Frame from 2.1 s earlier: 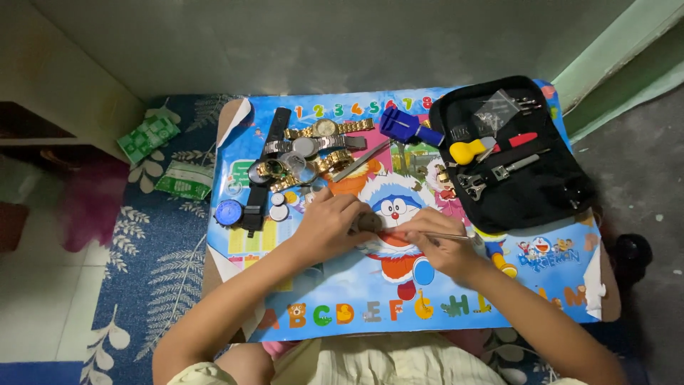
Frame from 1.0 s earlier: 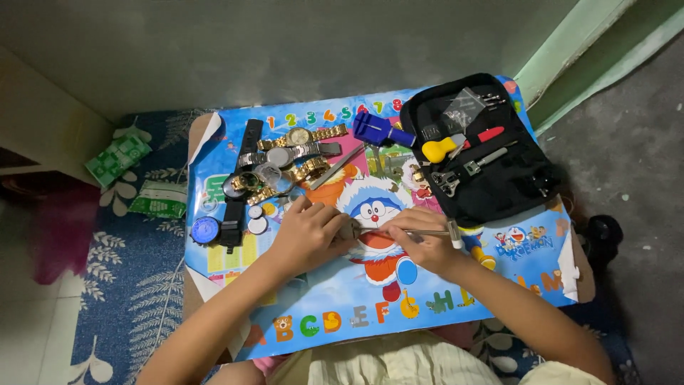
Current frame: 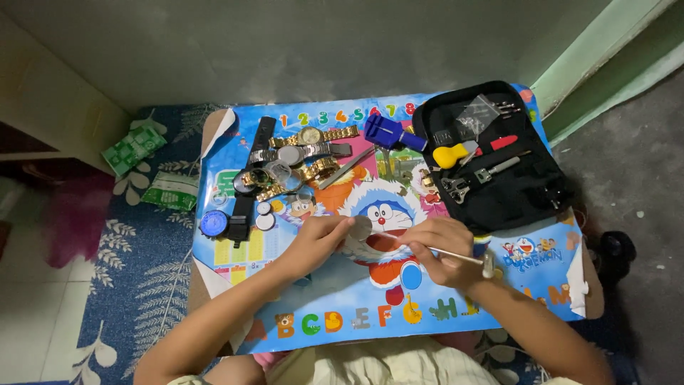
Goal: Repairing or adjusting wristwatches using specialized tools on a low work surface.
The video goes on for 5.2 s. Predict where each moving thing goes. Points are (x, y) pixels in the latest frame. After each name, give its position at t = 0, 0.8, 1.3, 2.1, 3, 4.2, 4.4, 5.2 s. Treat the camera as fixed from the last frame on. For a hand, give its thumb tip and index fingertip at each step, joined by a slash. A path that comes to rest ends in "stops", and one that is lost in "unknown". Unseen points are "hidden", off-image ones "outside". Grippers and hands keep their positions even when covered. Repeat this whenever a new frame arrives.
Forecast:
small watchmaker's hammer: (442, 251) (442, 242) (440, 245) (445, 238) (414, 222) (394, 232) stops
left hand: (351, 217)/(342, 249) (351, 218)/(352, 241) (352, 220)/(360, 229) (354, 227)/(354, 220) (351, 226)/(353, 218) (349, 225)/(348, 224) stops
right hand: (411, 239)/(398, 244) (410, 231)/(397, 237) (408, 238)/(396, 242) (423, 229)/(404, 231) (405, 224)/(408, 228) (393, 232)/(387, 218) stops

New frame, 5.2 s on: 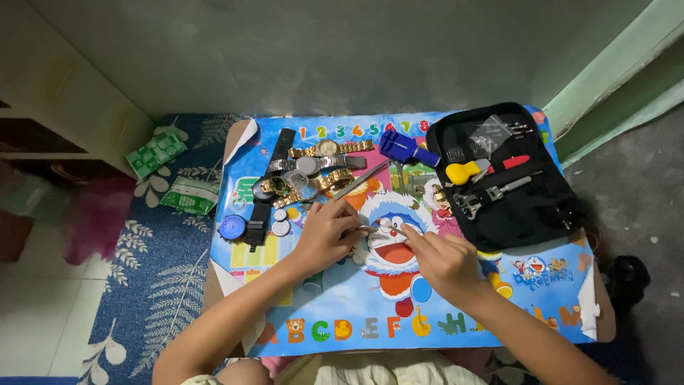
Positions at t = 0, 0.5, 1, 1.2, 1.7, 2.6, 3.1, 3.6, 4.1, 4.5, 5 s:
left hand: (363, 231)/(358, 233) (363, 232)/(360, 233) (365, 232)/(361, 231) (365, 230)/(360, 231) (363, 231)/(360, 230) (363, 234)/(359, 234) (364, 234)/(361, 232) (363, 232)/(359, 233) (365, 237)/(367, 229) (370, 244)/(369, 225) (371, 245)/(369, 226)

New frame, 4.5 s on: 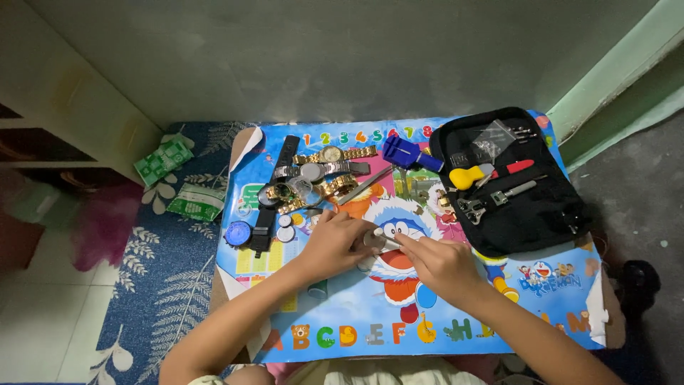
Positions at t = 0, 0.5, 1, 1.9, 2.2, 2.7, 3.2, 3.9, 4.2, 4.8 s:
right hand: (405, 248)/(397, 235) (406, 249)/(399, 237) (407, 251)/(400, 239) (407, 251)/(402, 236) (406, 252)/(402, 239) (402, 253)/(403, 245) (406, 252)/(408, 249) (403, 246)/(408, 249) (410, 249)/(410, 252) (411, 250)/(404, 249)

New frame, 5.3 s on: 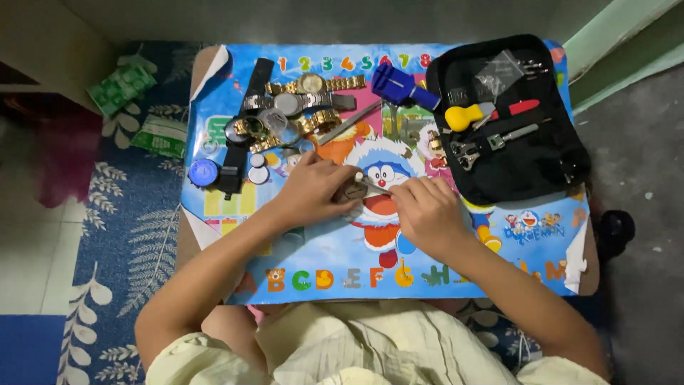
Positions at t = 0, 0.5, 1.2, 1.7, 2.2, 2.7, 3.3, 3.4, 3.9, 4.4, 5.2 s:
small watchmaker's hammer: (389, 194) (383, 198) (382, 210) (377, 213) stops
right hand: (394, 190)/(391, 190) (388, 198)/(385, 193) (387, 208)/(375, 195) (388, 207)/(370, 198) (383, 208)/(369, 200) (384, 210)/(369, 198) (380, 209)/(368, 201) stops

